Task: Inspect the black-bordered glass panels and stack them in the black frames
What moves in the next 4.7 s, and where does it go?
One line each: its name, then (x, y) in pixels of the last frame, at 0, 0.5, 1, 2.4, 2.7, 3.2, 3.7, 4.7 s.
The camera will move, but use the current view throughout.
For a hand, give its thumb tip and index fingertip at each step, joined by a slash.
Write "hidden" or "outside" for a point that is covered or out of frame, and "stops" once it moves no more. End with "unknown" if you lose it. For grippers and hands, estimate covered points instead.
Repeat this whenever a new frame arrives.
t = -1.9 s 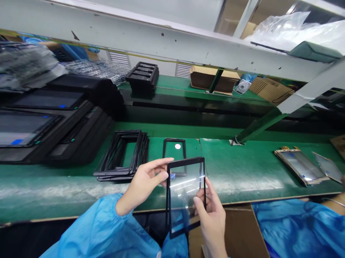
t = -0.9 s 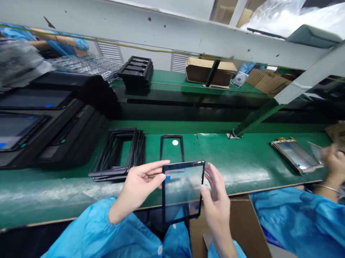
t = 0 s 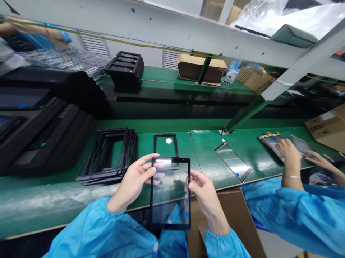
black-bordered glass panel: (170, 193) (179, 192) (180, 186) (176, 194) (176, 194) (170, 190) (162, 179) (164, 187)
black plastic frame: (170, 193) (179, 192) (180, 186) (176, 194) (176, 194) (170, 190) (162, 179) (164, 187)
left hand: (160, 166)/(159, 155) (167, 168)/(166, 156) (167, 165)/(169, 157) (167, 172)/(168, 162) (163, 170)/(165, 162) (164, 179)/(174, 166) (140, 165)/(143, 161) (153, 169)/(160, 157)
right hand: (187, 183)/(184, 171) (197, 174)/(191, 174) (197, 172)/(194, 176) (199, 161)/(194, 165) (199, 162)/(193, 163) (185, 168)/(180, 162) (191, 157)/(187, 164) (190, 168)/(188, 167)

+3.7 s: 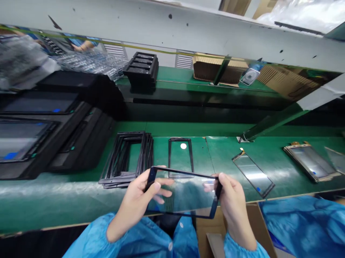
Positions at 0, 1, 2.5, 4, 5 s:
black-bordered glass panel: (183, 193) (186, 203) (192, 211) (204, 184) (197, 197)
black plastic frame: (183, 193) (186, 203) (192, 211) (204, 184) (197, 197)
left hand: (162, 177)/(163, 170) (175, 182)/(182, 170) (187, 200)/(193, 176) (188, 204)/(191, 182) (186, 177)/(189, 159)
right hand: (215, 172)/(209, 177) (214, 185)/(211, 181) (197, 185)/(193, 194) (211, 181)/(222, 163) (207, 191)/(217, 170)

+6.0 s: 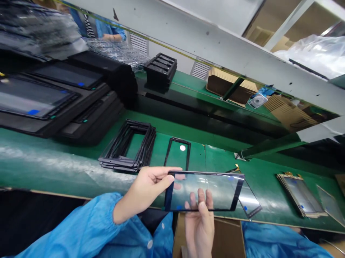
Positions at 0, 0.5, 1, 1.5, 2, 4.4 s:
black-bordered glass panel: (204, 191) (195, 196) (175, 204) (173, 211) (174, 211) (5, 94)
black plastic frame: (204, 191) (195, 196) (175, 204) (173, 211) (174, 211) (5, 94)
left hand: (178, 176)/(183, 171) (181, 179)/(188, 175) (178, 180)/(187, 173) (173, 177)/(181, 177) (175, 176)/(178, 175) outside
right hand: (201, 202)/(205, 193) (192, 206)/(192, 196) (185, 206)/(183, 191) (203, 192)/(204, 178) (202, 194)/(201, 182) unknown

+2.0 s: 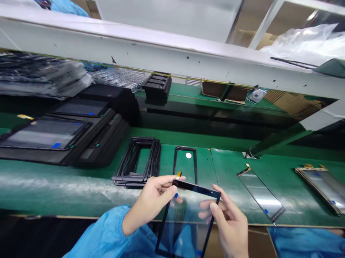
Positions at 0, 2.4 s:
black-bordered glass panel: (188, 221) (35, 134)
black plastic frame: (188, 221) (35, 134)
left hand: (182, 185)/(186, 184) outside

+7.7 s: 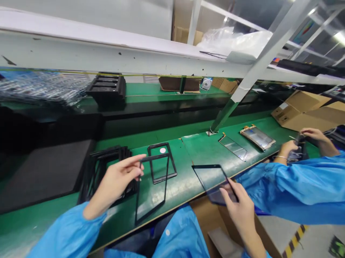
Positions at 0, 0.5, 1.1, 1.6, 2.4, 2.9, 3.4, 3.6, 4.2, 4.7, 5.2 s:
black-bordered glass panel: (215, 184) (172, 212) (165, 221) (165, 217) (151, 209) (150, 208) (150, 206) (145, 220) (144, 224) (156, 220) (151, 209)
black plastic frame: (152, 187) (150, 194) (147, 181) (148, 185) (160, 206) (163, 208) (163, 205) (159, 217) (156, 222) (163, 217) (157, 208)
left hand: (143, 168)/(144, 158) (137, 184)/(143, 172) (132, 185)/(136, 174) (134, 189)/(139, 178) (142, 188)/(142, 172) (142, 187)/(142, 172) (144, 188)/(144, 174) (144, 196)/(146, 181) (141, 200)/(142, 187) (153, 212)/(160, 178) (139, 194)/(134, 183)
right hand: (221, 189)/(222, 177) (185, 198)/(187, 179) (179, 200)/(180, 179) (178, 199)/(182, 178) (176, 200)/(182, 181) (174, 200)/(181, 180) (176, 199)/(183, 178) (183, 184)/(182, 171) (176, 185)/(174, 184) (160, 192)/(162, 180) (191, 180)/(186, 191)

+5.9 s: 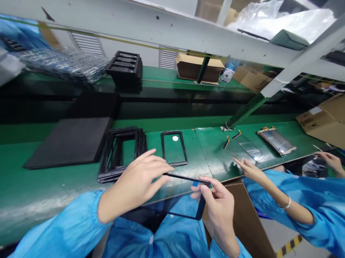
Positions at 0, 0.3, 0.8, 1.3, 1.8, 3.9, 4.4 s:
black-bordered glass panel: (172, 196) (171, 197) (172, 198) (175, 203) (179, 200) (63, 150) (52, 151)
black plastic frame: (172, 196) (171, 197) (172, 198) (175, 203) (179, 200) (63, 150) (52, 151)
left hand: (167, 177)/(174, 170) (170, 178)/(177, 176) (170, 172)/(175, 169) (166, 175)/(168, 171) (173, 190)/(180, 169) (38, 149)/(28, 146) (111, 134)/(109, 133)
right hand: (200, 182)/(197, 178) (199, 180)/(196, 177) (205, 171)/(192, 173) (203, 172)/(195, 181) (183, 177)/(179, 183) unknown

